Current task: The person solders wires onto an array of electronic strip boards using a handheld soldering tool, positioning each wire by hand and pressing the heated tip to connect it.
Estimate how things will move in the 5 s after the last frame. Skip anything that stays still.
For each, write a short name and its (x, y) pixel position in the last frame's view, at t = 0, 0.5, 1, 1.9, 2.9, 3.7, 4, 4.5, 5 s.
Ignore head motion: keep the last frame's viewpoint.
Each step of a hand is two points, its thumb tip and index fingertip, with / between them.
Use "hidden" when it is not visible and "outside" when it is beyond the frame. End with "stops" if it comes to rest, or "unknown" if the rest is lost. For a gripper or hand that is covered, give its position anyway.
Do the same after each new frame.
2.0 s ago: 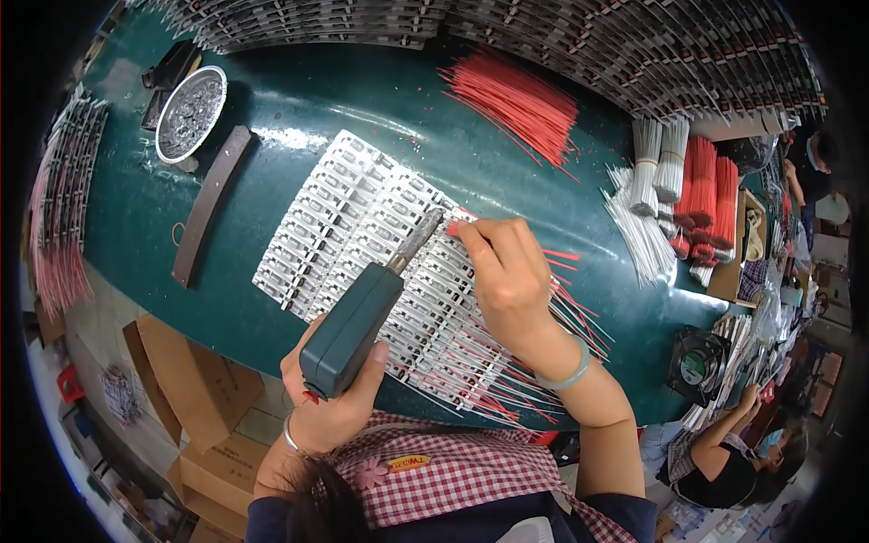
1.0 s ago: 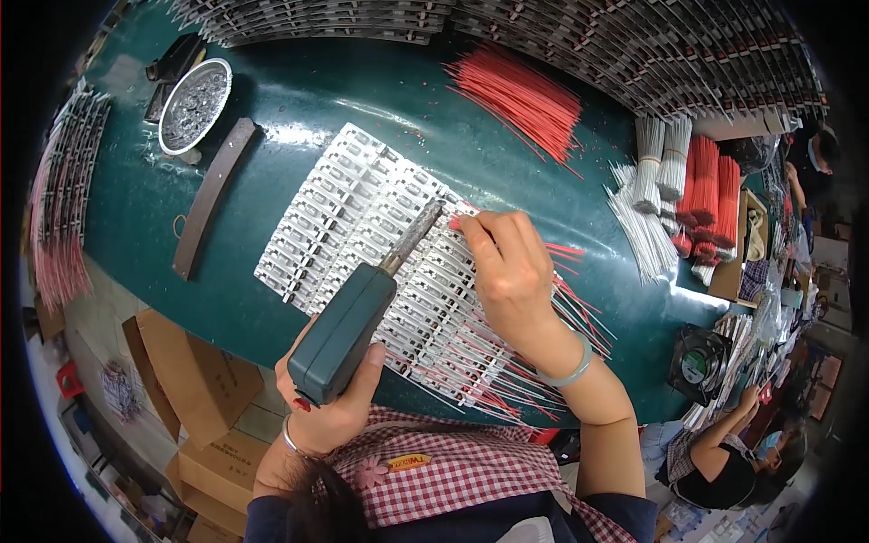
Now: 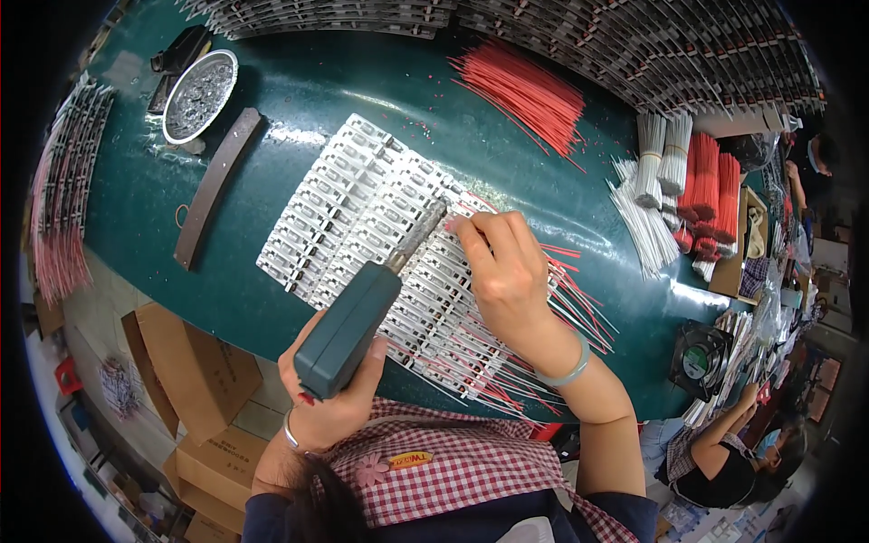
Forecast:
dark green soldering gun: (357, 315) (353, 323) (368, 322) (350, 334) (341, 344) (351, 345) (350, 345) (345, 348) (330, 348)
small bunch of red wires: (452, 225) (445, 235) (446, 236) (439, 242) (438, 244) (431, 255) stops
left hand: (378, 345)/(366, 326) (372, 352)/(361, 329) (377, 351)/(367, 337) (369, 364)/(356, 341) (361, 373)/(351, 352) (364, 375)/(354, 357) (363, 374)/(353, 360) (362, 374)/(349, 356) (352, 375)/(339, 356)
right hand: (469, 252)/(465, 221) (463, 259)/(460, 234) (465, 262)/(460, 232) (460, 269)/(455, 240) (459, 272)/(453, 242) (454, 282)/(445, 255) stops

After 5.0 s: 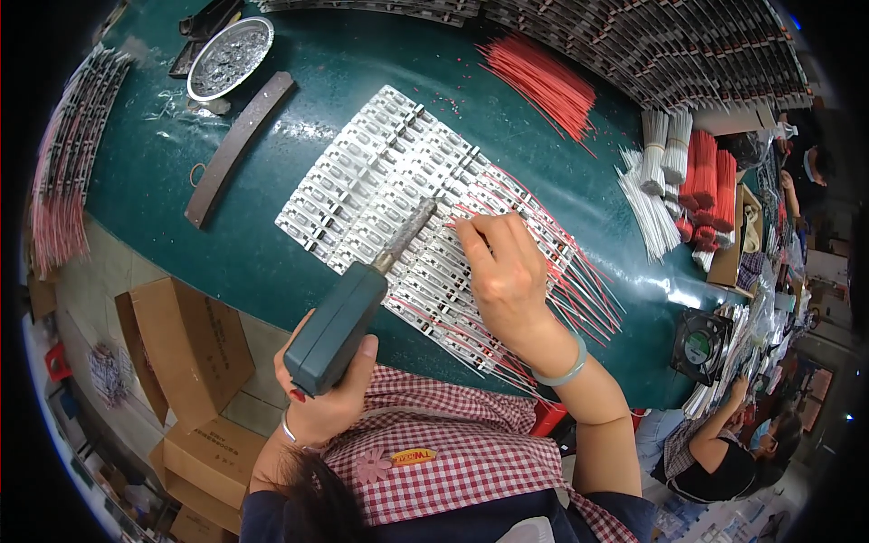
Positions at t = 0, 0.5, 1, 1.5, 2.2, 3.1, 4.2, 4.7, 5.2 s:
dark green soldering gun: (346, 314) (346, 319) (359, 321) (349, 324) (349, 332) (334, 328) (168, 207) (169, 252) (167, 282)
small bunch of red wires: (454, 224) (455, 230) (446, 230) (446, 231) (441, 238) hidden hidden hidden hidden
left hand: (368, 342)/(355, 322) (367, 347)/(354, 327) (374, 351)/(361, 331) (369, 353)/(356, 339) (365, 360)/(354, 342) (357, 357)/(342, 334) (199, 225)/(189, 213) (204, 269)/(192, 252) (203, 310)/(196, 273)
right hand: (470, 247)/(467, 223) (472, 253)/(467, 227) (467, 257)/(460, 231) (464, 258)/(459, 232) (460, 266)/(453, 240) (464, 250)/(456, 228) (510, 96)/(512, 93) (526, 88)/(519, 80) (539, 142)/(532, 134)

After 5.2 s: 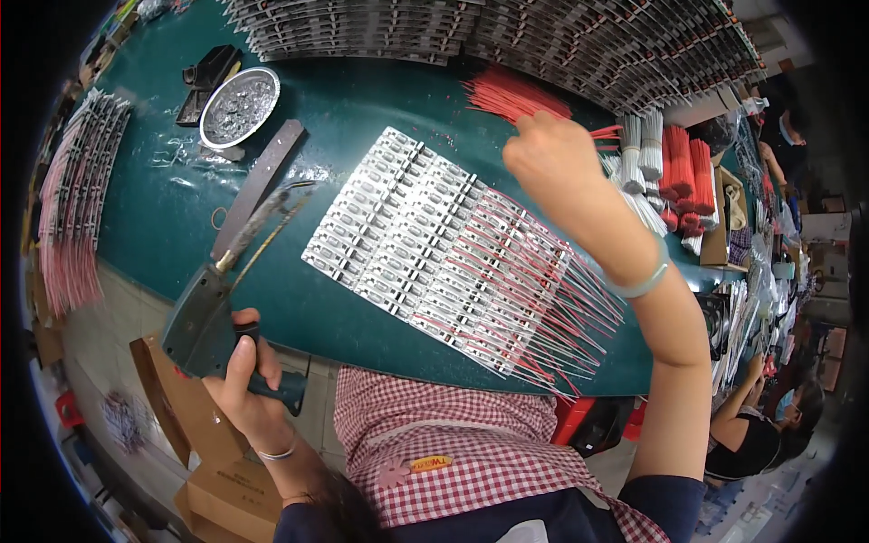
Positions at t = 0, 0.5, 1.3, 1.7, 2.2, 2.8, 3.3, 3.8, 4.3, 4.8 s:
dark green soldering gun: (202, 315) (289, 342) (363, 366) (373, 365) (358, 372) (364, 377) (358, 374) (313, 365) (357, 384) (344, 386)
small bunch of red wires: (602, 133) (470, 241) (443, 281) (443, 281) (443, 278) (437, 289) (436, 288) (435, 294) stops
left hand: (240, 339)/(229, 307) (324, 372)/(306, 334) (383, 385)/(370, 368) (386, 384)/(376, 371) (379, 390)/(367, 373) (382, 395)/(371, 380) (378, 395)/(367, 379) (342, 403)/(327, 356) (376, 408)/(367, 391) (372, 413)/(359, 395)
right hand: (527, 162)/(520, 156) (498, 254)/(481, 239) (473, 294)/(456, 275) (466, 297)/(457, 274) (464, 295)/(457, 274) (459, 307)/(451, 284) (459, 305)/(450, 283) (463, 310)/(448, 290) (458, 312)/(443, 292) (459, 311)/(441, 291)

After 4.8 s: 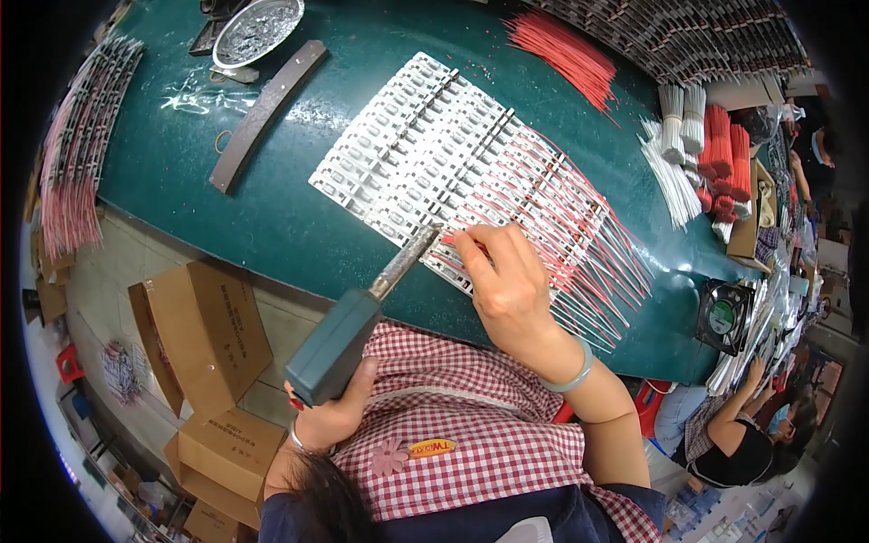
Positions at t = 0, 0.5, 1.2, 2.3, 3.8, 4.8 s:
dark green soldering gun: (342, 334) (324, 340) (355, 341) (302, 333) (318, 321) (315, 314)
small bunch of red wires: (449, 239) (444, 252) (441, 252) (380, 225) (389, 211) (394, 205)
left hand: (370, 367)/(358, 345) (359, 385)/(337, 342) (373, 371)/(363, 355) (324, 372)/(311, 343) (341, 347)/(327, 325) (339, 346)/(325, 319)
right hand: (478, 259)/(461, 234) (468, 271)/(459, 249) (471, 272)/(451, 247) (411, 246)/(390, 219) (419, 228)/(401, 204) (423, 224)/(409, 197)

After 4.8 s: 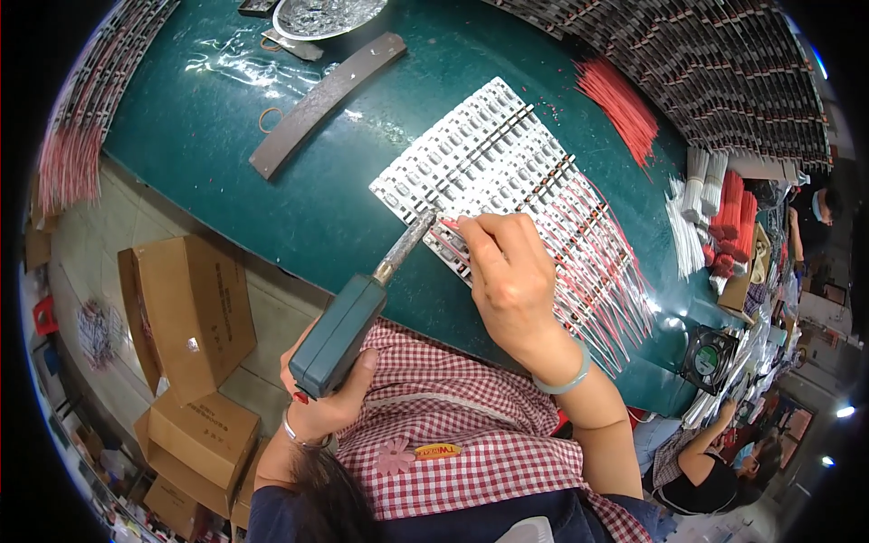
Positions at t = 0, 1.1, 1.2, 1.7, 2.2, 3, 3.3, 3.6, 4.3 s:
dark green soldering gun: (345, 322) (343, 319) (347, 318) (363, 309) (359, 311) (372, 295) (373, 296) (352, 302) (345, 283)
small bunch of red wires: (451, 225) (451, 220) (455, 219) (462, 207) (461, 205) (474, 195) (473, 195) hidden hidden
left hand: (368, 357)/(355, 328) (369, 346)/(356, 317) (370, 345)/(359, 317) (379, 339)/(372, 318) (377, 341)/(369, 321) (388, 324)/(380, 305) (386, 327)/(379, 307) (374, 330)/(367, 304) (368, 314)/(358, 275)
right hand: (474, 248)/(469, 222) (472, 243)/(469, 217) (478, 243)/(473, 217) (481, 232)/(478, 205) (481, 233)/(477, 206) (492, 226)/(490, 194) (489, 224)/(488, 196) (492, 223)/(487, 197) (600, 94)/(605, 84)

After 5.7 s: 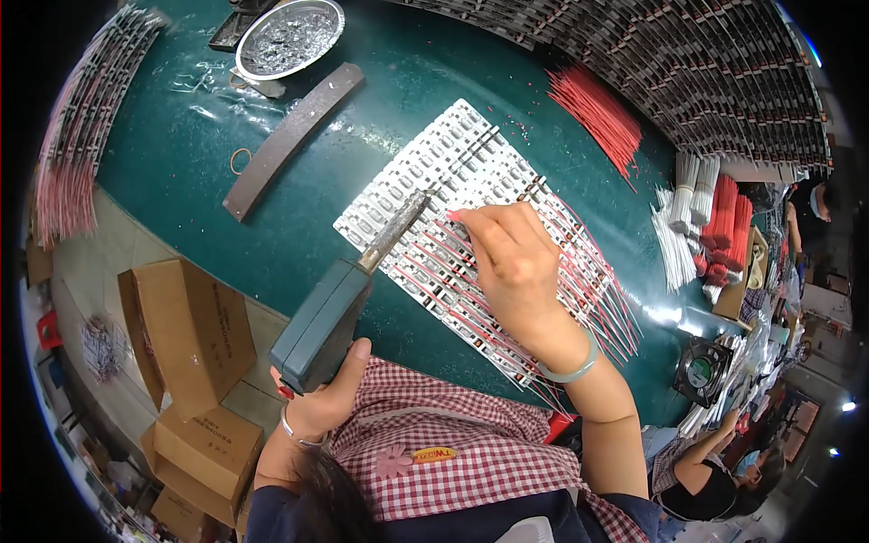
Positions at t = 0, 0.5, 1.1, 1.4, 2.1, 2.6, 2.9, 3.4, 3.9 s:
dark green soldering gun: (330, 314) (351, 313) (357, 313) (343, 321) (362, 307) (348, 312) (356, 305) (371, 291) (374, 288)
small bunch of red wires: (455, 216) (448, 221) (447, 222) (447, 221) (457, 211) (456, 209) (463, 207) (464, 198) (461, 199)
left hand: (353, 347)/(336, 308) (373, 344)/(360, 321) (372, 346)/(362, 325) (368, 349)/(353, 321) (379, 337)/(368, 315) (372, 341)/(360, 316) (377, 335)/(362, 307) (388, 324)/(377, 302) (387, 322)/(380, 304)
right hand: (475, 229)/(467, 213) (471, 245)/(464, 217) (469, 248)/(463, 217) (469, 248)/(462, 217) (480, 235)/(469, 210) (473, 234)/(470, 209) (482, 234)/(479, 205) (481, 227)/(479, 195) (477, 225)/(476, 193)

